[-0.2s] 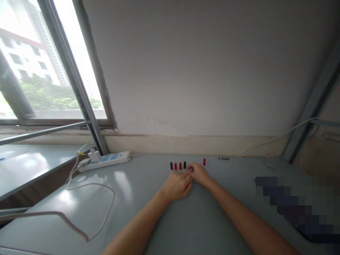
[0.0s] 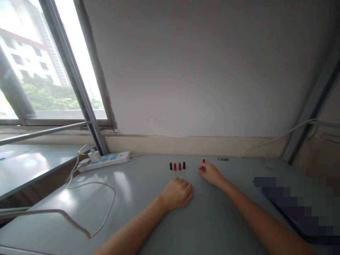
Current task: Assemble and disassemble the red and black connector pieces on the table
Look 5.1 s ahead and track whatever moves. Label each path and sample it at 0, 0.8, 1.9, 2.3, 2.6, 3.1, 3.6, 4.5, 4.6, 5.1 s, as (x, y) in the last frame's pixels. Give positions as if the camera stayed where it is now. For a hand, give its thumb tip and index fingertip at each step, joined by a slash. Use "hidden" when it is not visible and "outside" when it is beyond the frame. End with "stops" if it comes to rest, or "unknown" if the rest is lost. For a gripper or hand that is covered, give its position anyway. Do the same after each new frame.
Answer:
red connector piece: (204, 161) hidden (190, 171) (188, 167) (190, 168) (190, 167) (190, 171) (193, 177) (195, 173) (190, 166)
clear plastic cap: hidden (207, 162) (202, 167) (198, 170) (200, 170) (199, 170) (196, 172) hidden hidden hidden
left hand: (191, 190)/(188, 192) (203, 168)/(204, 157) (185, 171)/(187, 171) (185, 168)/(185, 168) (187, 167)/(188, 167) (186, 166)/(187, 166) (187, 172)/(187, 171) (192, 176)/(190, 173) (190, 174)/(189, 172) (183, 171)/(183, 177)
right hand: (198, 170)/(197, 171) (207, 173)/(204, 167) (207, 164)/(206, 165) (203, 166)/(204, 168) (204, 165)/(206, 167) (203, 165)/(205, 167) (198, 170)/(200, 170) (197, 181)/(194, 180) (197, 178)/(196, 177) (189, 170)/(188, 169)

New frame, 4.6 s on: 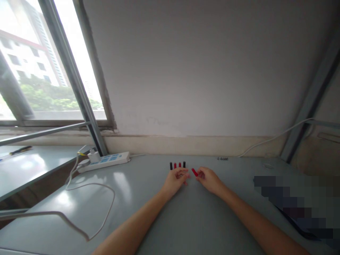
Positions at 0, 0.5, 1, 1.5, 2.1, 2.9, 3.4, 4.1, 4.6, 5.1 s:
red connector piece: (195, 172) (190, 165) stops
left hand: (190, 173)/(189, 172) (183, 171)/(184, 176) (184, 173)/(185, 178) (184, 174)/(185, 180) (184, 174)/(185, 180) (184, 174)/(185, 180) (184, 174)/(185, 179) (184, 174)/(185, 179) (184, 176)/(185, 180) (187, 179)/(186, 183)
right hand: (197, 178)/(196, 177) (189, 169)/(188, 169) (197, 168)/(195, 166) (285, 184)/(269, 177) (286, 188)/(268, 181) (283, 187)/(266, 180) (282, 185)/(265, 177) (282, 185)/(265, 178) (219, 174)/(211, 171) (212, 178)/(205, 174)

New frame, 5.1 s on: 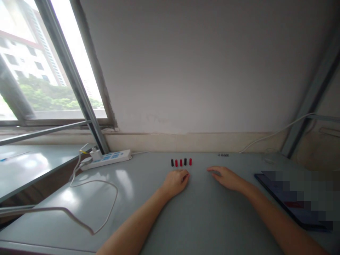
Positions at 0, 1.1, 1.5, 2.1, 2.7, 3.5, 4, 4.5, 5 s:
red connector piece: (191, 161) (191, 161) (191, 163) (206, 158) (207, 162) (202, 162) (202, 162) (206, 167) (207, 167)
left hand: (188, 175)/(188, 179) (181, 175)/(178, 178) (178, 171)/(176, 175) (202, 161)/(201, 168) (204, 158)/(204, 159) (202, 155)/(200, 162) (202, 158)/(201, 160) (207, 167)/(207, 167) (206, 166)/(208, 167)
right hand: (213, 174)/(206, 170) (192, 174)/(187, 167) (193, 173)/(189, 167) (210, 155)/(211, 158) (210, 159)/(210, 161) (206, 164)/(205, 163) (208, 171)/(206, 169) (210, 167)/(207, 166) (206, 169)/(206, 172)

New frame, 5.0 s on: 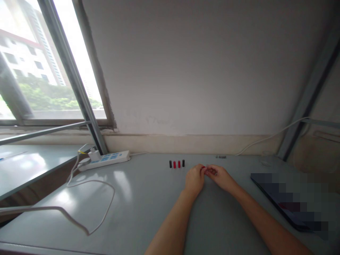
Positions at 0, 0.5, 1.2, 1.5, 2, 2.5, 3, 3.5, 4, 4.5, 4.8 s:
black connector piece: (183, 163) (183, 163) (183, 163) (183, 163) (183, 163) (183, 163) (186, 163) (189, 164) (201, 164) (199, 166) (199, 166)
red connector piece: (205, 169) (206, 163) (203, 159) stops
left hand: (204, 168)/(206, 169) (200, 167)/(200, 172) (201, 171)/(201, 176) (202, 171)/(202, 176) (203, 172)/(203, 176) (195, 169)/(188, 157) (189, 169)/(181, 155) (187, 163)/(189, 160) (197, 165)/(199, 162) (195, 167)/(197, 163) (194, 163)/(197, 167)
right hand: (204, 171)/(204, 173) (204, 164)/(205, 165) (203, 160)/(203, 161) (202, 160)/(201, 161) (205, 161)/(202, 162) (206, 166)/(206, 165) (206, 170)/(204, 170) (204, 170)/(202, 171) (206, 161)/(206, 169) (204, 167)/(204, 170) (205, 168)/(204, 167)

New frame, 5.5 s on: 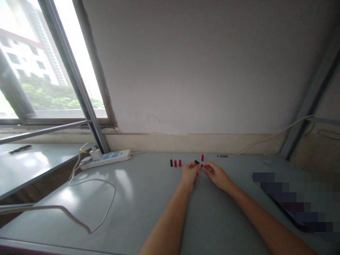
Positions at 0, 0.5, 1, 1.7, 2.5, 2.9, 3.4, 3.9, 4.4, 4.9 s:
red connector piece: (180, 163) (180, 163) (180, 163) (180, 163) (180, 163) (180, 163) (180, 163) (184, 163) (189, 162) (193, 162)
clear plastic cap: (203, 166) (206, 168) (206, 159) hidden hidden hidden hidden hidden hidden hidden
left hand: (201, 164)/(200, 167) (199, 164)/(198, 165) (201, 168)/(200, 168) (203, 163)/(203, 163) (203, 164)/(200, 163) (201, 163)/(201, 163) (192, 168)/(187, 157) (185, 168)/(176, 155) (184, 162)/(185, 162) (189, 161)/(193, 160)
right hand: (203, 168)/(202, 168) (209, 170)/(208, 170) (206, 162)/(205, 163) (206, 163)/(206, 163) (206, 163)/(207, 163) (208, 164)/(209, 165) (207, 164)/(207, 167) (202, 165)/(204, 169) (202, 165)/(203, 170) (199, 160)/(198, 167)

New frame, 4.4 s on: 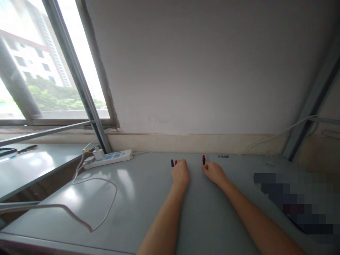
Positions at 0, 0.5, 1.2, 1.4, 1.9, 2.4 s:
left hand: (185, 162)/(186, 162) (190, 161)/(194, 160) (190, 161)/(194, 160) (191, 162)/(194, 160) (194, 162)/(195, 161) (195, 163)/(195, 162)
right hand: (203, 166)/(204, 171) (200, 160)/(199, 167) (199, 161)/(198, 163) (198, 163)/(198, 167) (201, 167)/(200, 167) (210, 169)/(208, 167)

